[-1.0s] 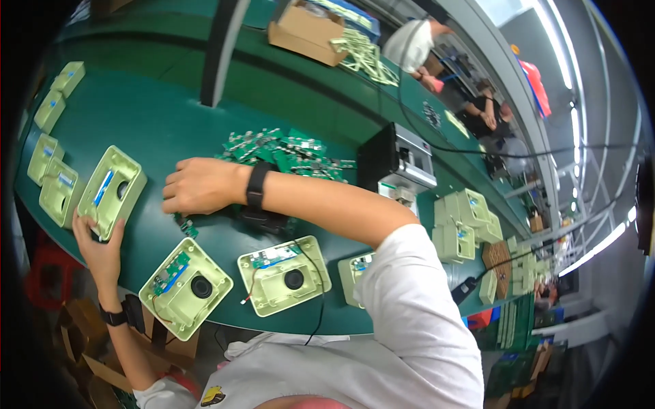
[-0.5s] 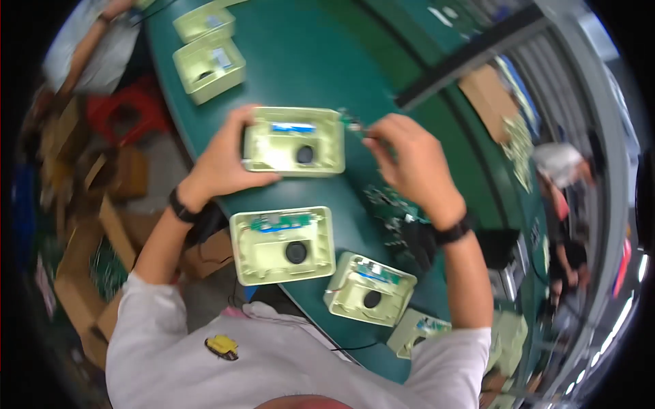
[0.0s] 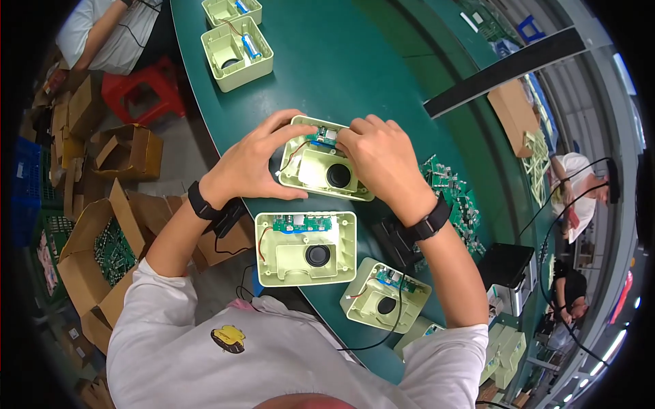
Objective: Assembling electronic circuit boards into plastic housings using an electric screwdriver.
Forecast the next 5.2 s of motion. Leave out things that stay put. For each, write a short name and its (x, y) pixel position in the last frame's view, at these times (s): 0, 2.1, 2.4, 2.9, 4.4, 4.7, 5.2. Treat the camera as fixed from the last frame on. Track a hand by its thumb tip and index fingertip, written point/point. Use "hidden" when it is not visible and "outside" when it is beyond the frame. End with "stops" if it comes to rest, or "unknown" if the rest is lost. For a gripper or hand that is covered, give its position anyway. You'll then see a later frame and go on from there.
light green plastic housing: (325, 161) (349, 174) stops
light green plastic housing: (386, 297) (408, 333) (432, 341) (436, 328) stops
green circuit board: (323, 137) (368, 162) stops
black electric screwdriver: hidden (509, 403) (543, 349) (511, 382) (510, 375) (503, 373) (502, 371)
left hand: (300, 193)/(313, 130) (375, 342)/(421, 310) (398, 351)/(443, 326) (409, 356)/(446, 323) (410, 345)/(449, 313) stops
right hand: (341, 145)/(347, 143) (513, 403)/(519, 388) (544, 333)/(543, 329) (511, 374)/(512, 366) (512, 367)/(511, 359) (503, 364)/(502, 357) (504, 363)/(502, 357)

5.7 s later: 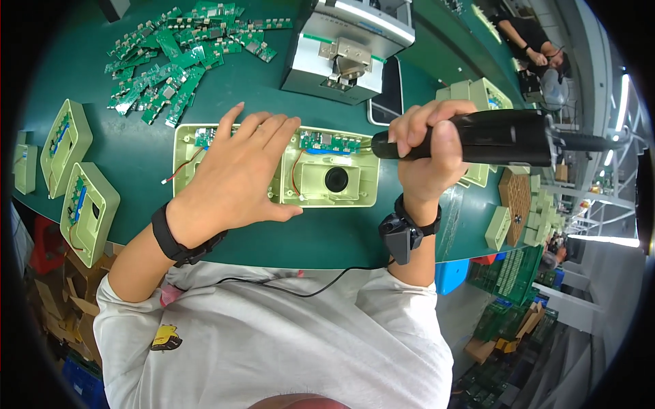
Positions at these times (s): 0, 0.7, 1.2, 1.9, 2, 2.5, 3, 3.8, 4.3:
light green plastic housing: (223, 165) (276, 162) (292, 163) (308, 148) (313, 147) (311, 152) (301, 161) (348, 188) (348, 188)
black electric screwdriver: (469, 138) (467, 82) (442, 130) (499, 89) (479, 52) (410, 83) (359, 56) outside outside
left hand: (287, 205)/(295, 119) (263, 202)/(283, 132) (283, 200)/(299, 143) (279, 189)/(289, 94) (288, 187)/(288, 92) (291, 192)/(283, 92) (274, 185)/(270, 95) unknown
right hand: (445, 126)/(436, 116) (433, 53)/(434, 44) (374, 118)/(398, 100) (462, 45)/(461, 41) (464, 24)/(466, 25) (347, 77)/(358, 60) (267, 84)/(309, 41) outside outside

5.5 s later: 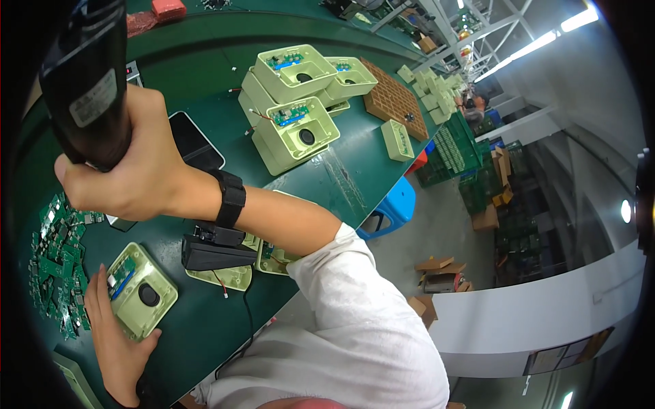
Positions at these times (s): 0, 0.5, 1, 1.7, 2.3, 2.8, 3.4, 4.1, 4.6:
light green plastic housing: (138, 290) (138, 272) (138, 280) (125, 297) (123, 301) (118, 309) (114, 320) (127, 296) (242, 251)
black electric screwdriver: (90, 92) (92, 114) (192, 112) (114, 220) (140, 172) (69, 264) (64, 278) (330, 149) (324, 193)
left hand: (150, 340)/(101, 271) (141, 302)/(113, 267) (158, 303)/(115, 254) (169, 318)/(108, 261) (169, 316)/(102, 259) (170, 314)/(99, 256) (167, 312)/(97, 255) (164, 307)/(118, 298) (238, 277)/(199, 266)
right hand: (74, 170)/(91, 150) (75, 164)/(94, 147) (135, 124)/(146, 118) (97, 247)/(110, 205) (129, 165)/(125, 148) (61, 277)/(66, 243) (68, 311)/(66, 266) (292, 138)/(296, 139) (303, 213)/(318, 209)

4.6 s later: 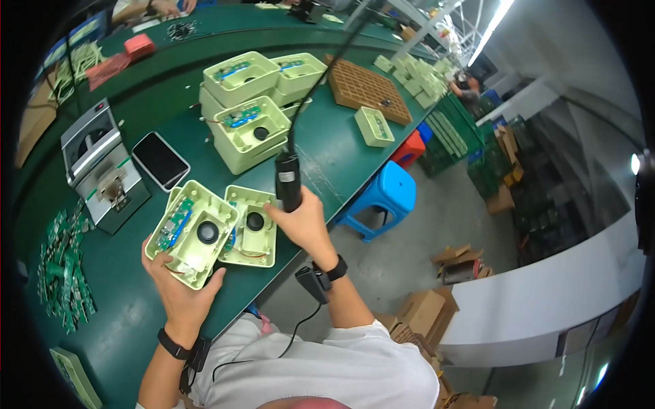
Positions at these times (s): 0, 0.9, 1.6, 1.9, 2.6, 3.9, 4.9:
light green plastic housing: hidden hidden hidden hidden hidden (115, 404) (166, 254)
light green plastic housing: (192, 233) (258, 223) (332, 156) (338, 176) (334, 150) stops
light green plastic housing: (175, 196) hidden (312, 139) (317, 149) (308, 165) stops
light green plastic housing: (249, 226) hidden (320, 199) (304, 151) (294, 176) stops
green circuit board: hidden hidden hidden hidden hidden (102, 394) (154, 235)
black electric screwdriver: (289, 184) (337, 211) (370, 230) (370, 227) (363, 213) (244, 159) (115, 178)
left hand: (212, 270)/(170, 256) (262, 262)/(220, 231) (320, 191)/(311, 150) (328, 207)/(315, 165) (274, 235)/(258, 174) unknown
right hand: (269, 205)/(286, 200) (312, 209)/(314, 212) (347, 222)/(348, 224) (347, 220)/(348, 220) (333, 208)/(338, 207) (256, 141)/(253, 152) (104, 194)/(111, 184)

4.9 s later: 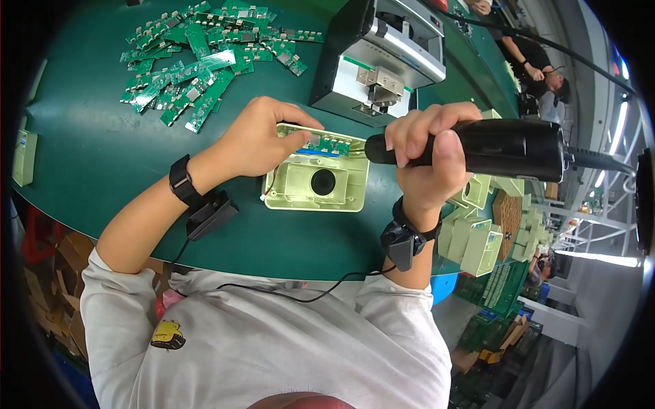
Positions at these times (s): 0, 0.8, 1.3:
light green plastic housing: (317, 170) (322, 158) (302, 155)
green circuit board: (324, 144) (330, 134) (317, 130)
black electric screwdriver: (469, 149) (509, 117) (439, 112)
left hand: (302, 136)/(314, 132) (298, 199)/(307, 94) (301, 203)/(304, 91)
right hand: (444, 137)/(436, 124) (520, 105)/(493, 90) (401, 96)/(389, 82)

